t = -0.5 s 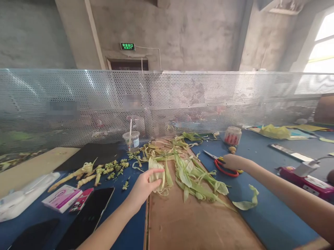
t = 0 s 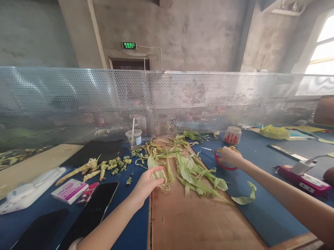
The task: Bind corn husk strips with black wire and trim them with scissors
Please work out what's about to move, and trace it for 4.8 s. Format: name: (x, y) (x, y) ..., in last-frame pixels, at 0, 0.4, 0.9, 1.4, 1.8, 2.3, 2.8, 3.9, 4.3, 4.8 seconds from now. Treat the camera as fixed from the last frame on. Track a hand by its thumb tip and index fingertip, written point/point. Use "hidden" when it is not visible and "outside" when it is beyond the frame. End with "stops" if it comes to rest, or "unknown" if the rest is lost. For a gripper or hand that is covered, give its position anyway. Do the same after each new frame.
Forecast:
red and yellow scissors: (200, 155) (178, 149) (174, 177) (177, 181) (179, 185) (177, 190) (178, 191) (178, 192) (177, 193) (175, 196)
pale green corn husk strips: (156, 172) (146, 161) (145, 159) (140, 150) (139, 150) (149, 155) (150, 156) (154, 160) (154, 161) (147, 156)
left hand: (164, 178)/(163, 168) (151, 162)/(152, 152) (148, 159)/(150, 151) (154, 162)/(143, 145) (138, 152)/(140, 142) (147, 158)/(148, 146) (147, 158)/(149, 145) (147, 159)/(153, 149) (147, 159)/(154, 150) (141, 155)/(146, 145)

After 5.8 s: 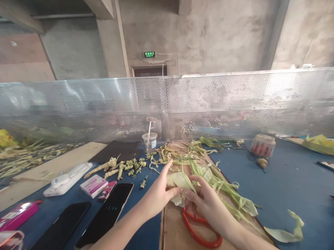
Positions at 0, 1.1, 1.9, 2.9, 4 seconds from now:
pale green corn husk strips: (180, 183) (172, 158) (186, 186) (188, 196) (179, 157)
left hand: (181, 187)/(173, 160) (124, 149)/(130, 137) (186, 193)/(186, 182) (183, 196)/(194, 187) (172, 167)/(177, 161)
right hand: (187, 188)/(187, 180) (246, 155)/(245, 155) (194, 187)/(190, 204) (190, 205)/(198, 215) (188, 140)/(187, 148)

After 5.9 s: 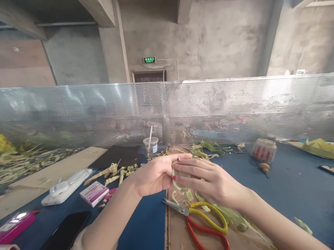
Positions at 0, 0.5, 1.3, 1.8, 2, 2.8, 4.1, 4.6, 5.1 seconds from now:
red and yellow scissors: (200, 219) (200, 219) (200, 219) (200, 219) (200, 219) (198, 220) (195, 200) (197, 199) (197, 202)
pale green corn husk strips: (178, 178) (178, 178) (181, 177) (179, 161) (178, 163) (170, 156) (171, 153) (174, 156) (174, 157)
left hand: (177, 177)/(191, 156) (176, 177)/(190, 156) (177, 168)/(191, 153) (179, 162)/(186, 144) (176, 159)/(188, 152) (171, 161)/(175, 148) (169, 159)/(176, 146) (171, 161)/(180, 149) (172, 163)/(177, 149)
right hand: (191, 185)/(176, 180) (192, 189)/(177, 184) (201, 190)/(178, 187) (190, 166)/(188, 174) (180, 171)/(182, 182) (199, 222)/(203, 218) (184, 201)/(196, 204) (186, 198)/(199, 205) (186, 200)/(196, 208)

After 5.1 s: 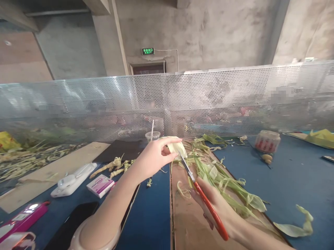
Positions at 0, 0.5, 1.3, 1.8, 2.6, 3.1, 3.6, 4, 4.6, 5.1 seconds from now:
red and yellow scissors: (201, 192) (201, 192) (202, 193) (192, 208) (196, 207) stops
pale green corn husk strips: (177, 149) (178, 151) (181, 153) (177, 158) (180, 166) (167, 137) (175, 141) (183, 158) (190, 161) (184, 157)
left hand: (176, 155)/(180, 141) (178, 156)/(183, 142) (181, 158)/(185, 142) (177, 164)/(182, 142) (174, 172)/(178, 145) (118, 136)/(126, 124) (149, 142)/(151, 135) (184, 158)/(188, 154) (195, 167)/(183, 147) (185, 157)/(176, 141)
right hand: (190, 190)/(201, 198) (188, 194)/(201, 199) (190, 194)/(201, 200) (191, 185)/(195, 194) (194, 167)/(201, 173) (232, 140)/(240, 146) (214, 138)/(217, 144) (184, 155)/(184, 159) (192, 149)/(191, 152) (185, 159)/(189, 164)

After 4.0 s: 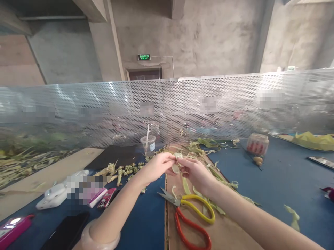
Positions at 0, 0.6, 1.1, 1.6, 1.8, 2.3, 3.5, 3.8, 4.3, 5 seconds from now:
red and yellow scissors: (189, 212) (189, 212) (189, 212) (189, 212) (189, 212) (186, 211) outside outside outside outside
pale green corn husk strips: (177, 162) (183, 166) (177, 162) (177, 162) (179, 162) (164, 153) (129, 231) (130, 236) (129, 240) outside
left hand: (178, 162)/(182, 159) (188, 171)/(177, 151) (178, 162)/(170, 146) (178, 158)/(178, 146) (182, 163)/(186, 156) (167, 150)/(169, 143) (134, 245)/(146, 226) (134, 248)/(147, 230) outside/(146, 235) outside
right hand: (178, 159)/(177, 164) (185, 153)/(184, 157) (178, 164)/(182, 168) (177, 168)/(185, 171) (178, 169)/(181, 168) (194, 235)/(191, 215) outside outside outside outside

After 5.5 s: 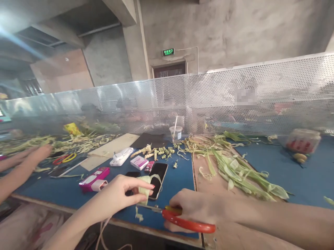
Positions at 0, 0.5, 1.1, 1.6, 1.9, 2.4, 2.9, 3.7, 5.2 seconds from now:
red and yellow scissors: (175, 217) (213, 200) (243, 178) stops
pale green corn husk strips: (145, 188) (146, 183) (184, 161) (195, 177) (198, 185) (197, 193) (196, 192) (197, 183) (213, 159)
left hand: (145, 198)/(152, 190) (149, 184)/(156, 174) (181, 152)/(186, 146) (201, 182)/(182, 153) (204, 204)/(179, 165) (201, 223)/(208, 199) (205, 178)/(206, 168) (211, 176)/(213, 185) (102, 143)/(96, 138)
right hand: (168, 226)/(183, 224) (212, 200)/(217, 203) (210, 176)/(208, 187) (188, 158)/(182, 169) (192, 152)/(196, 162) (193, 153)/(203, 162) (186, 146)/(198, 157) (195, 136)/(202, 150) (205, 126)/(213, 136)

